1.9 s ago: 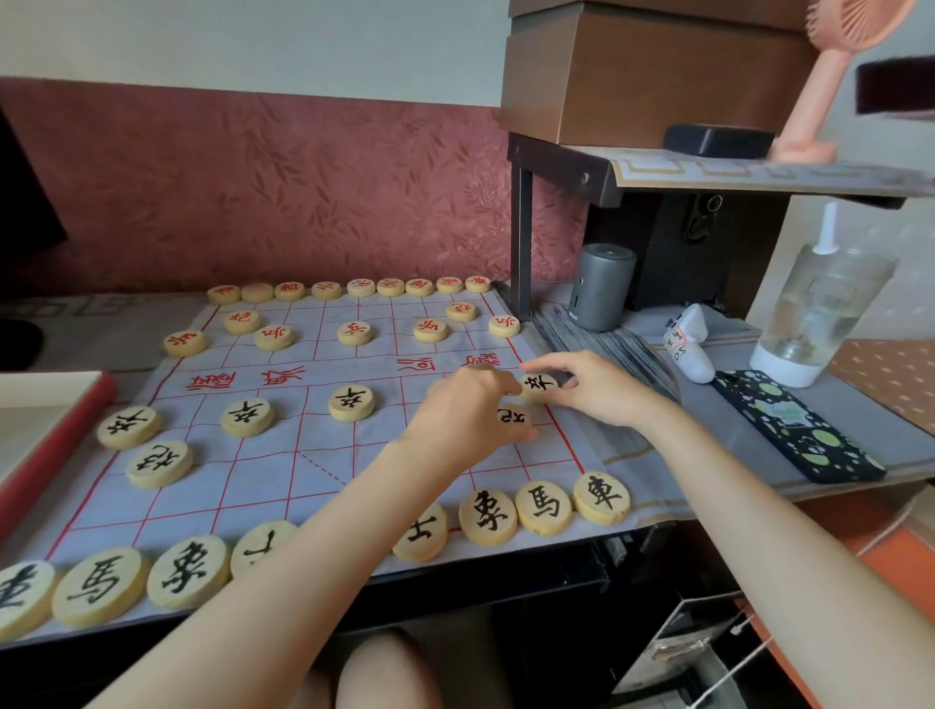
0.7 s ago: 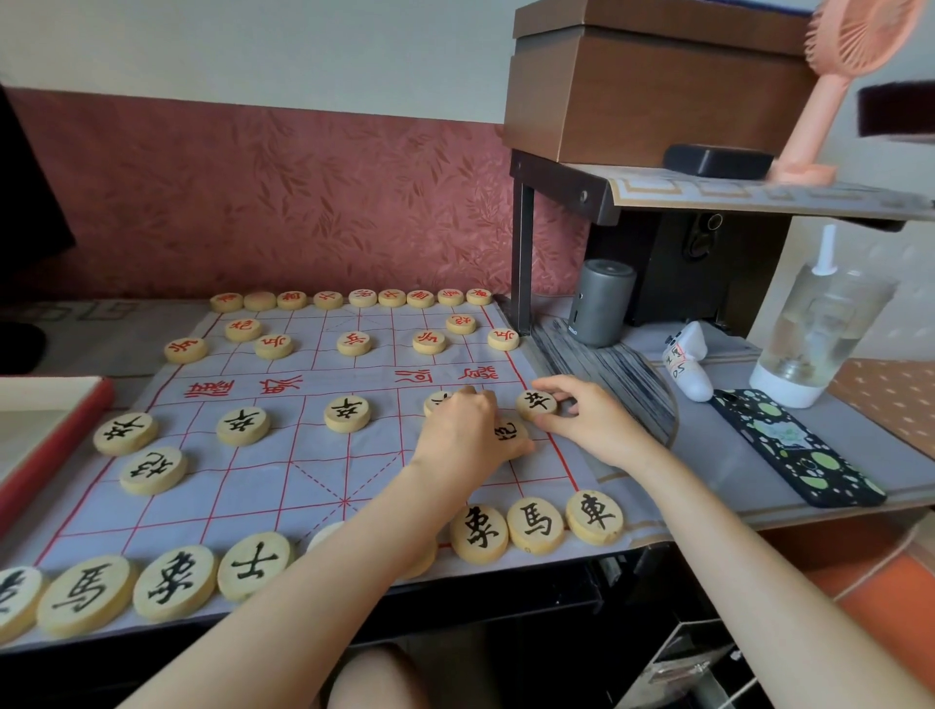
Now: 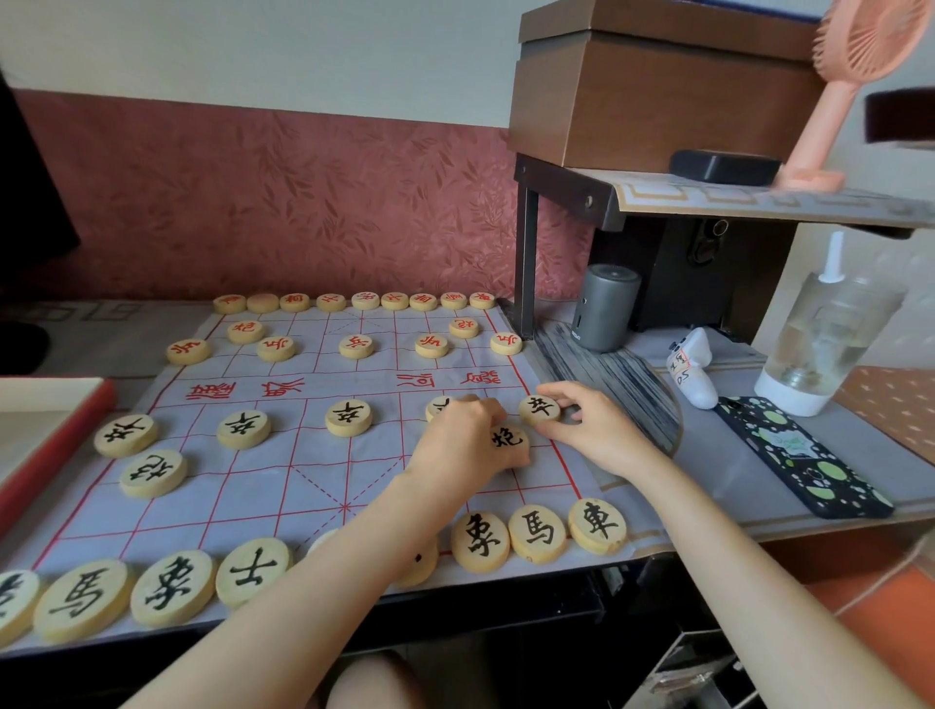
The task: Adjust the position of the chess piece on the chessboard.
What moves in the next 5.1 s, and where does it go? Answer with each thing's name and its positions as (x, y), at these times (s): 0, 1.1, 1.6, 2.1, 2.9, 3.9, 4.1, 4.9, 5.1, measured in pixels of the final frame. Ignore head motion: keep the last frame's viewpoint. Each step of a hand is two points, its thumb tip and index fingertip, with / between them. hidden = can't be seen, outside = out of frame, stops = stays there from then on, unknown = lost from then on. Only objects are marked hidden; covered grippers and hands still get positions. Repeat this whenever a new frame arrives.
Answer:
left hand: (527, 450)/(505, 408) (523, 459)/(506, 409) (401, 409)/(404, 376) (364, 422)/(370, 391) (352, 422)/(384, 392) (376, 433)/(365, 394) (373, 432)/(365, 393) (173, 464)/(182, 426) (160, 479)/(166, 438)
right hand: (536, 420)/(533, 384) (533, 423)/(538, 384) (459, 409)/(450, 376) (434, 421)/(434, 400) (443, 429)/(428, 396) (435, 427)/(438, 396) (434, 426)/(438, 395) (232, 432)/(242, 392) (196, 435)/(240, 394)

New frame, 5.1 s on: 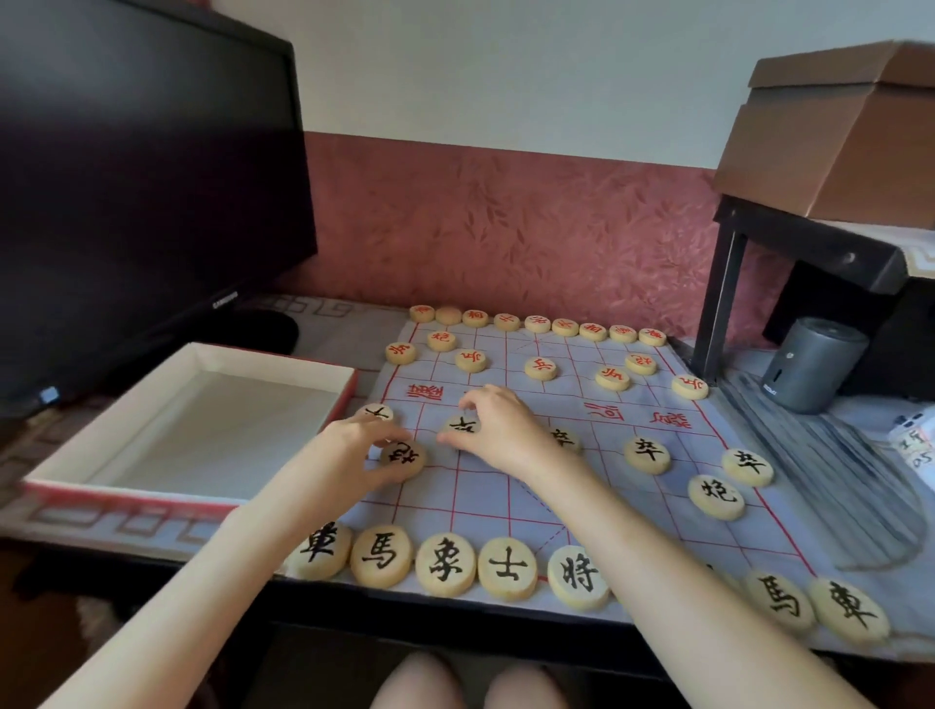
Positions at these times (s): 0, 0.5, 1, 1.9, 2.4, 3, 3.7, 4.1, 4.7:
left hand: (417, 465)/(416, 430) (430, 463)/(411, 430) (432, 459)/(426, 418) (425, 466)/(422, 420) (422, 468)/(425, 424) (376, 407)/(382, 385) (346, 385)/(360, 367) (348, 391)/(370, 380) (352, 435)/(367, 430)
right hand: (436, 432)/(461, 400) (452, 442)/(458, 404) (438, 438)/(468, 404) (444, 445)/(453, 408) (454, 446)/(447, 410) (409, 417)/(387, 388) (367, 431)/(360, 389) (351, 431)/(373, 397) (450, 445)/(448, 404)

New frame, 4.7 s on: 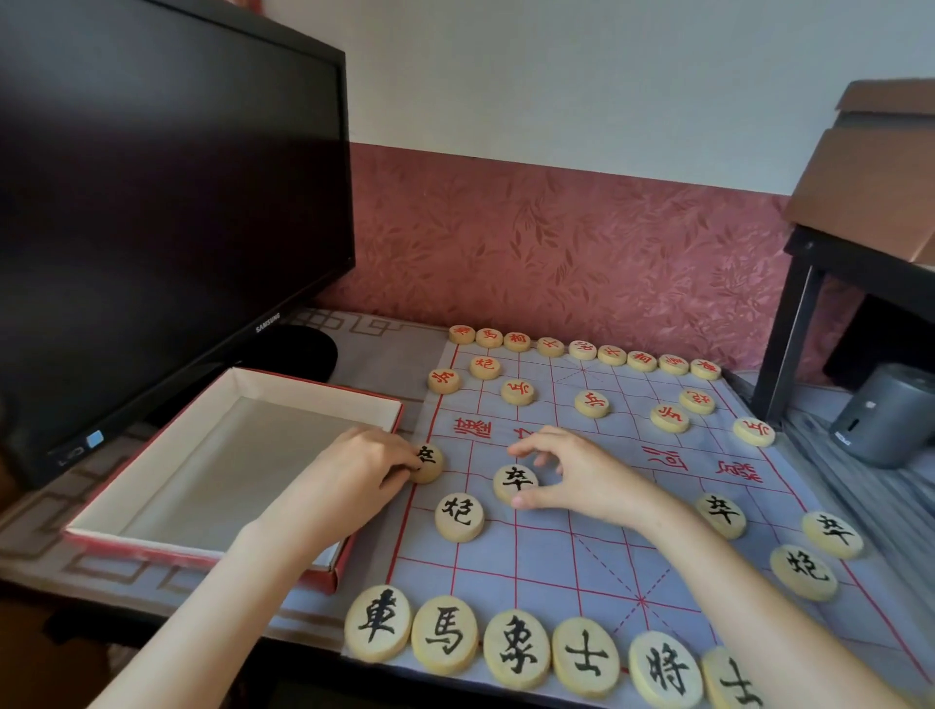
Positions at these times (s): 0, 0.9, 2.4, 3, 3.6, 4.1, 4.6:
left hand: (402, 482)/(416, 477) (412, 476)/(423, 471) (467, 375)/(436, 359) (454, 388)/(462, 356) (460, 386)/(451, 363) (455, 387)/(452, 363) (454, 394)/(451, 364)
right hand: (507, 498)/(501, 449) (435, 545)/(442, 479) (489, 380)/(521, 369) (508, 399)/(508, 362) (502, 405)/(510, 373) stops

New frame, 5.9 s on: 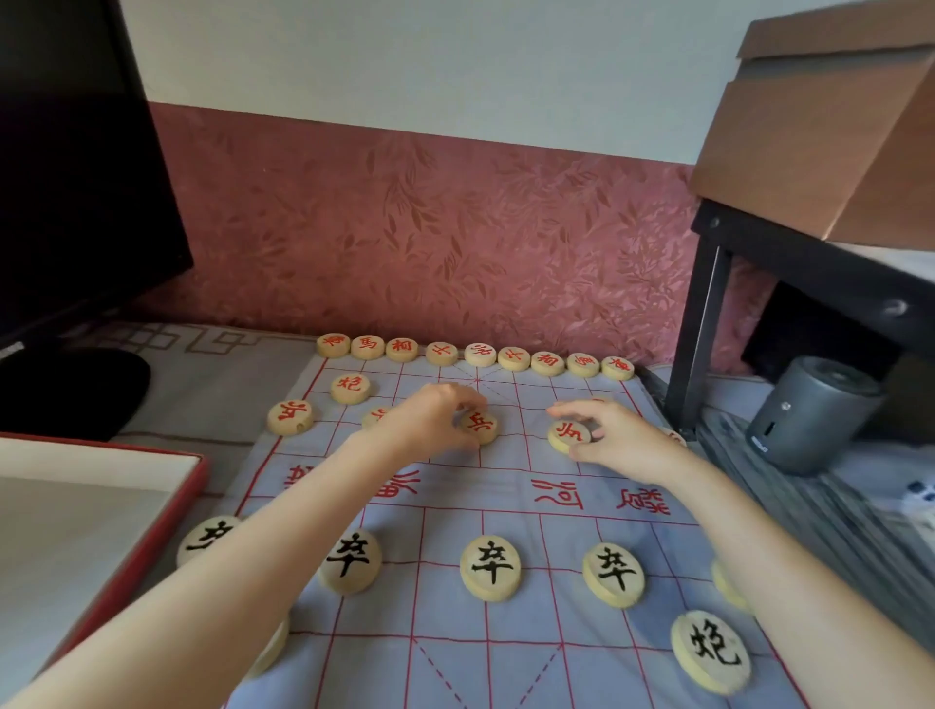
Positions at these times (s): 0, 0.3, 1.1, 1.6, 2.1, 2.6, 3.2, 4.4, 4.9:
left hand: (480, 436)/(490, 396) (484, 436)/(494, 400) (491, 444)/(493, 399) (504, 445)/(478, 402) (493, 438)/(478, 404) (500, 442)/(478, 405) (588, 423)/(599, 401) (595, 414)/(606, 399) (574, 380)/(586, 362)
right hand: (564, 452)/(543, 412) (559, 450)/(551, 414) (562, 448)/(556, 410) (560, 449)/(559, 410) (565, 451)/(557, 411) (567, 454)/(562, 405) (638, 443)/(681, 440) (656, 459)/(651, 420) (649, 446)/(659, 393)

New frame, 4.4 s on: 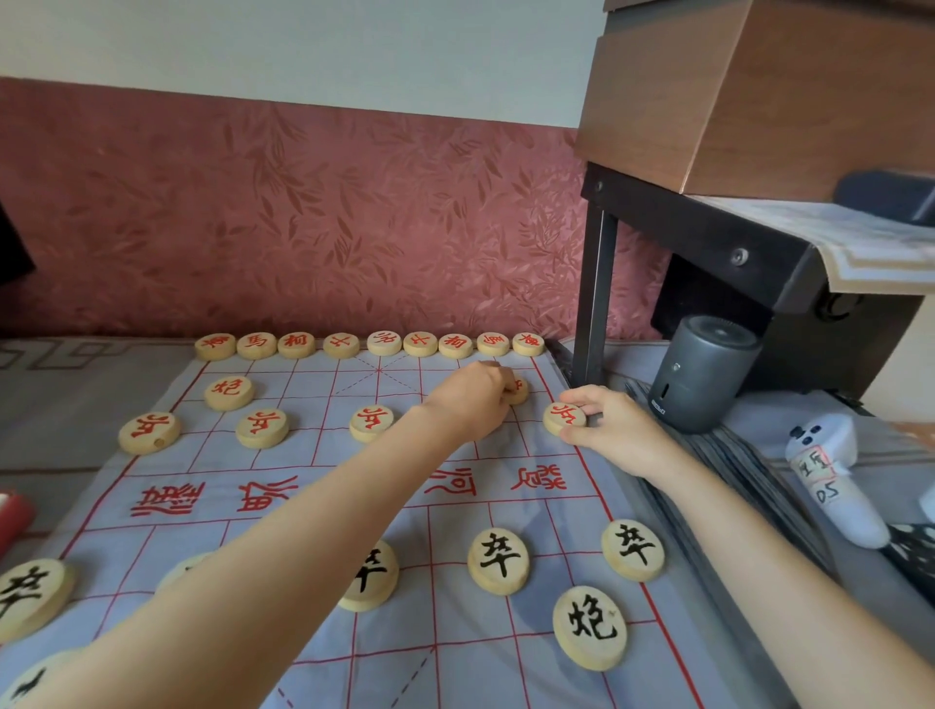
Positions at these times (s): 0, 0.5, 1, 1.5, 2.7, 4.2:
left hand: (497, 393)/(511, 377) (471, 360)/(485, 341) (245, 363)/(276, 342) (149, 372)/(185, 356) (221, 354)/(218, 318) (220, 358)/(218, 323)
right hand: (558, 433)/(554, 393) (547, 421)/(558, 366) (389, 399)/(389, 360) (256, 389)/(220, 363) (213, 408)/(203, 370) (213, 413)/(219, 373)

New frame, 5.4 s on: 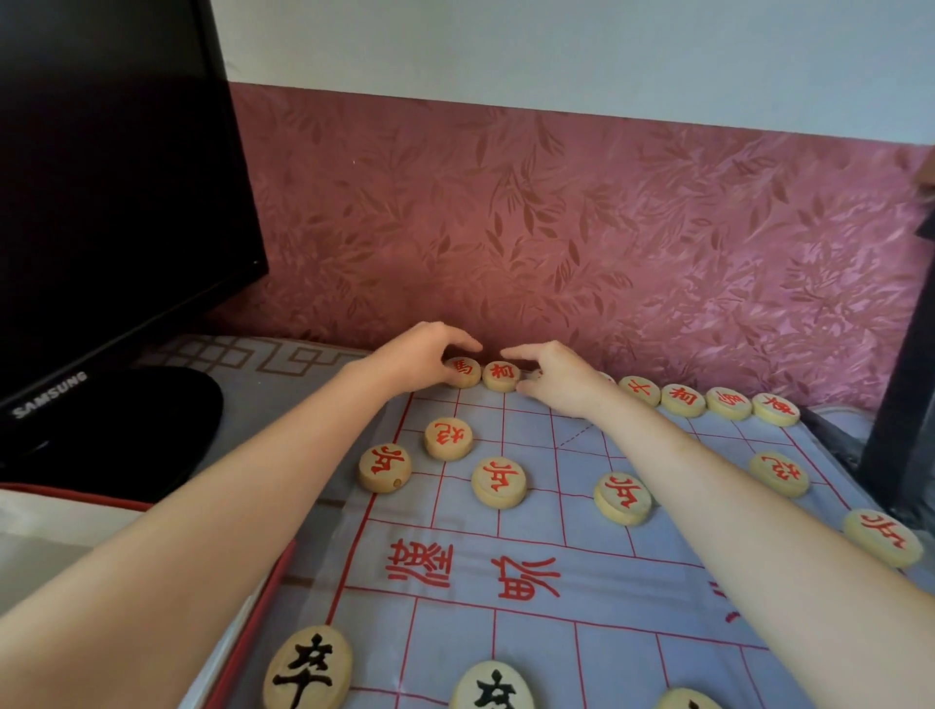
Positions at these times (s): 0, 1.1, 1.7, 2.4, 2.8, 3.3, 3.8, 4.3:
left hand: (466, 376)/(482, 343) (474, 388)/(476, 353) (472, 381)/(479, 351) (477, 378)/(475, 348) (474, 379)/(474, 348) (518, 375)/(532, 348) (567, 394)/(567, 362) (568, 388)/(581, 353)
right hand: (514, 384)/(496, 349) (486, 381)/(491, 356) (491, 383)/(493, 357) (487, 382)/(503, 359) (486, 381)/(504, 360) (580, 377)/(574, 353) (591, 394)/(580, 366) (578, 391)/(587, 361)

